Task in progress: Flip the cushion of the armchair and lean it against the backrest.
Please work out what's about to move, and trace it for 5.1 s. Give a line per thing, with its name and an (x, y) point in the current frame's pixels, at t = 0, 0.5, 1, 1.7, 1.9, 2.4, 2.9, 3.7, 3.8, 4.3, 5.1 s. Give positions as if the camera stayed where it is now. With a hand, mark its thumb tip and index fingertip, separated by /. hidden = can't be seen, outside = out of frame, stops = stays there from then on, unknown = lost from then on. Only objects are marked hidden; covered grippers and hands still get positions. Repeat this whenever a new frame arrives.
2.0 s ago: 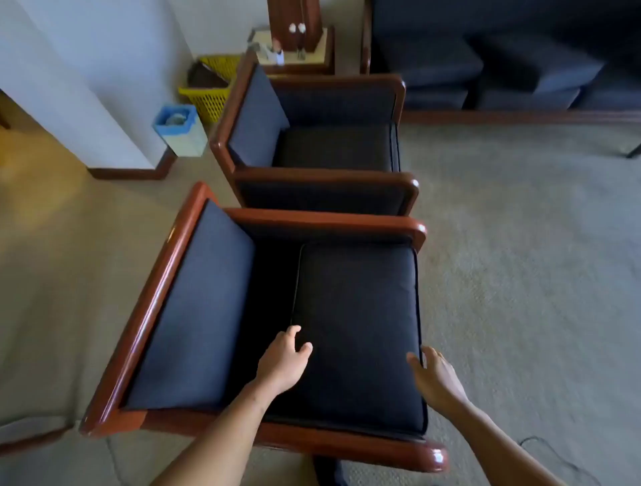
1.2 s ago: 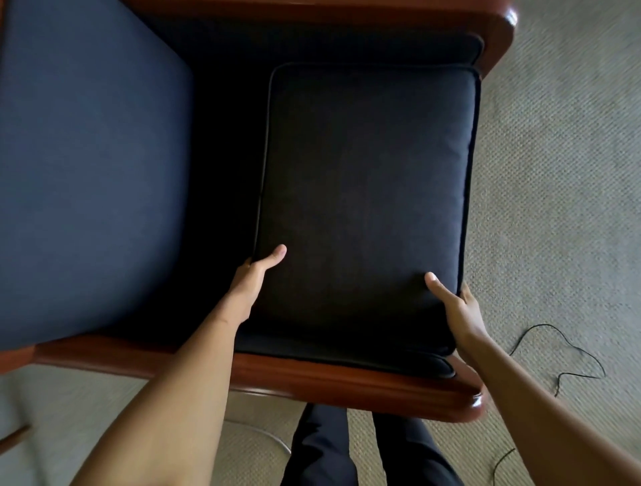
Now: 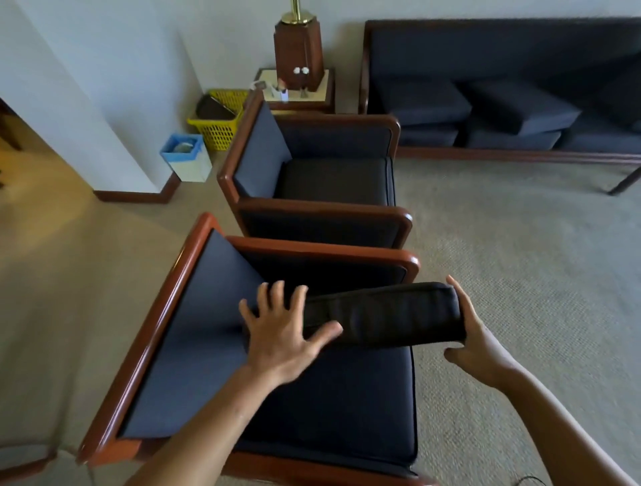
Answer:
dark navy cushion: (366, 317) (350, 355) (369, 345) (319, 353) (317, 358) (340, 362) (353, 349) (239, 318) (225, 315) (219, 325) (228, 335)
left hand: (338, 323)/(304, 291) (356, 379)/(370, 321) (296, 350)/(298, 291) (238, 328)/(224, 320) (227, 335)/(223, 328) (233, 356)/(229, 352) (238, 420)/(235, 421) (148, 448)/(139, 452) (128, 439)/(121, 443) (128, 406)/(116, 427) (209, 341)/(183, 351)
right hand: (443, 356)/(444, 284) (421, 353)/(430, 307) (355, 346)/(369, 297) (369, 350)/(384, 325) (400, 350)/(415, 332) (445, 304)/(440, 301) (431, 241)/(423, 236) (246, 189)/(236, 190) (230, 190)/(221, 191) (204, 234)/(196, 227) (250, 244)/(236, 233)

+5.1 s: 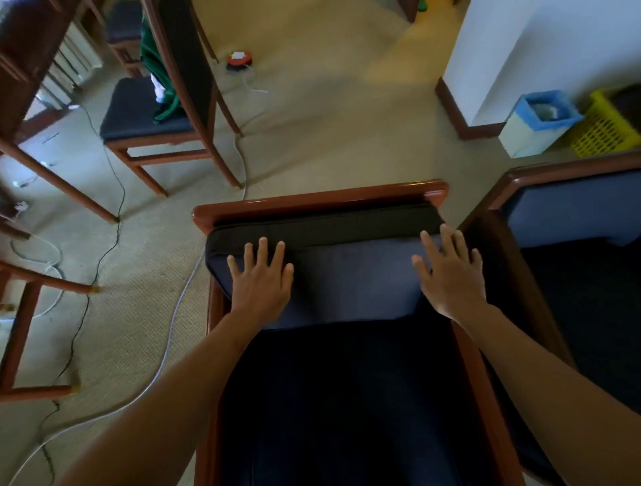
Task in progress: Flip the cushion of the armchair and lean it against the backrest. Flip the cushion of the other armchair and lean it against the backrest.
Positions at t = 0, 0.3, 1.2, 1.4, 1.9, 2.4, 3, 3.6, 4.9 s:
dark navy cushion: (618, 337) (618, 337) (618, 337) (618, 337) (618, 337) (603, 340) (617, 340) outside outside
left hand: (289, 266)/(278, 245) (393, 289)/(386, 252) outside outside outside/(595, 269) (546, 280)/(504, 280) (568, 270)/(512, 279) outside outside
right hand: (418, 258)/(428, 234) (532, 325)/(549, 291) outside outside outside (629, 272)/(627, 269) outside/(639, 280) outside outside

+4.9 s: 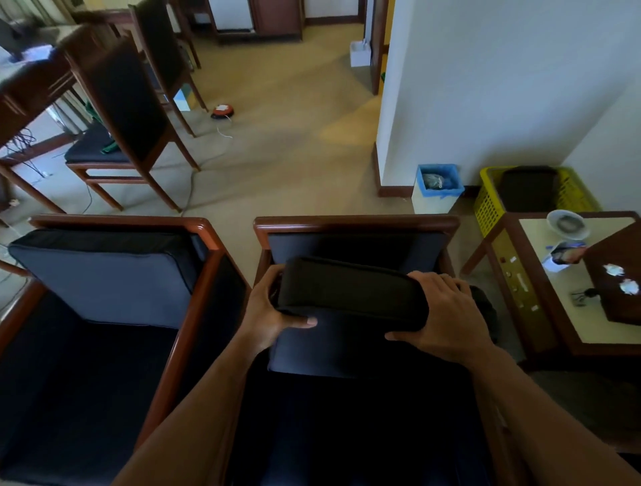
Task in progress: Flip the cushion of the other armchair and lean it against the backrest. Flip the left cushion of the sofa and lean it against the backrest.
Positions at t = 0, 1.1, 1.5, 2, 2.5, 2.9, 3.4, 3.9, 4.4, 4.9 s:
dark navy cushion: (356, 319) (367, 328) (365, 325) (360, 312) (353, 270) (353, 276) (353, 275) (353, 275) (353, 275) hidden
left hand: (315, 322)/(296, 274) (374, 322)/(370, 298) (317, 277)/(312, 277) (273, 270)/(262, 275) (273, 237)/(268, 244) (273, 245)/(266, 244) (365, 272)/(360, 252) outside outside outside
right hand: (386, 335)/(408, 278) (460, 315)/(464, 300) (447, 294)/(457, 291) (446, 282)/(452, 277) (430, 235)/(436, 230) (434, 243)/(433, 236) (459, 294)/(474, 283) outside outside outside

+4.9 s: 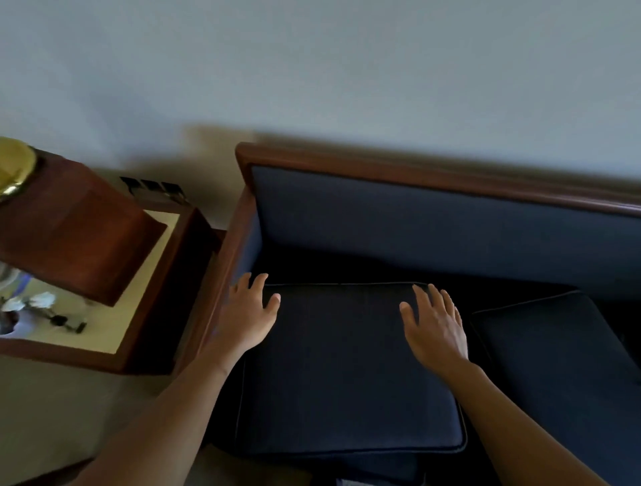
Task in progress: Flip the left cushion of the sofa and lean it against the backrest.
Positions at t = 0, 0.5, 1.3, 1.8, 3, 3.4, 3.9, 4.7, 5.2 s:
dark navy cushion: (349, 368) (345, 365) (364, 325) (389, 330) (417, 315) (444, 319) (463, 328) (423, 321) (426, 315)
left hand: (275, 293)/(262, 273) (279, 286)/(250, 294) (273, 257)/(253, 249) (262, 361)/(256, 293) (459, 334)/(485, 220) (359, 334)/(361, 240) (398, 347)/(364, 283) (521, 357)/(491, 281) (318, 272)/(300, 256)
right hand: (405, 304)/(416, 287) (395, 289)/(427, 289) (444, 264)/(482, 262) (423, 355)/(447, 282) (516, 353)/(556, 244) (480, 329)/(492, 223) (505, 354)/(521, 267) (603, 333)/(586, 286) (571, 295)/(572, 278)

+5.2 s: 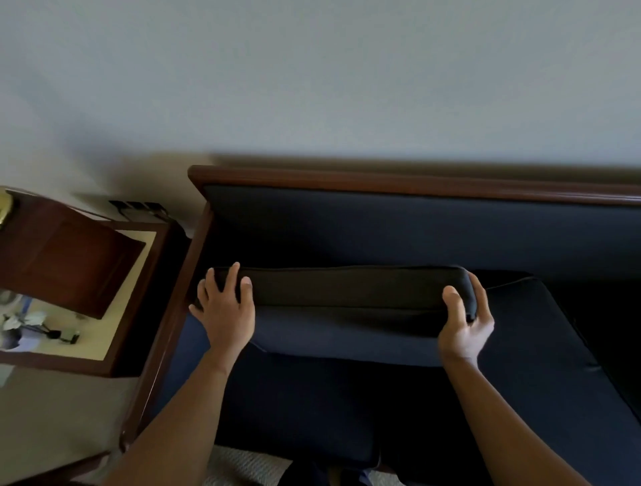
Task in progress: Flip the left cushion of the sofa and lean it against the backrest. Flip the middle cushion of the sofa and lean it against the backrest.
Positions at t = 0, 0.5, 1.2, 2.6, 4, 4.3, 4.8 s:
dark navy cushion: (346, 313) (334, 288) (310, 243) (285, 238) stops
dark navy cushion: (546, 366) (546, 366) (546, 366) (546, 366) (498, 320) (494, 333) (521, 352)
left hand: (246, 281)/(236, 267) (216, 235)/(201, 246) (223, 190)/(202, 188) (458, 347)/(428, 346) (547, 352)/(469, 294) (489, 395)/(450, 316) (507, 416)/(481, 345)
right hand: (452, 289)/(463, 273) (440, 239)/(444, 228) (368, 201)/(393, 203) (576, 341)/(587, 336) outside outside (592, 425)/(594, 334)

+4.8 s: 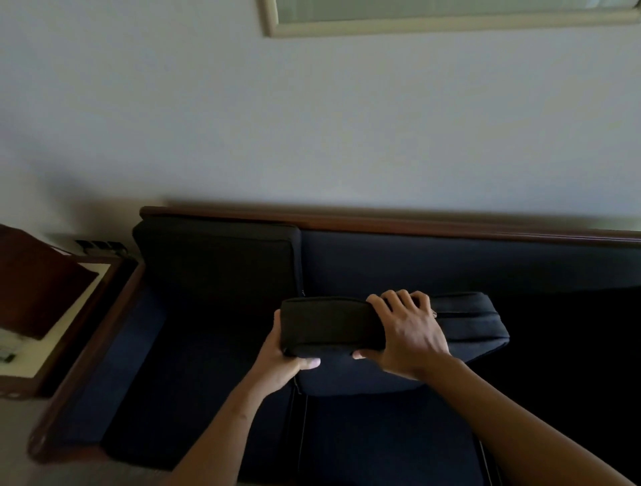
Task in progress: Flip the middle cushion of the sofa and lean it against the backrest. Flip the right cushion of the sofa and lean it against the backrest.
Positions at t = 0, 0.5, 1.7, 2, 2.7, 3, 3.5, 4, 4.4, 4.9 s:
dark navy cushion: (376, 343) (346, 328) (368, 338) (383, 328) (425, 281) (422, 285) (414, 282) stops
left hand: (318, 365)/(304, 315) (411, 310)/(401, 262) (293, 299)/(264, 296) (311, 283)/(281, 284) (374, 235)/(346, 233) (370, 236)/(343, 232) (459, 281)/(445, 263) outside outside outside
right hand: (353, 356)/(370, 302) (430, 319)/(443, 282) (460, 305)/(476, 306) (483, 293)/(490, 300) (503, 242)/(515, 247) (495, 244)/(511, 249) (537, 280)/(562, 268) outside outside outside

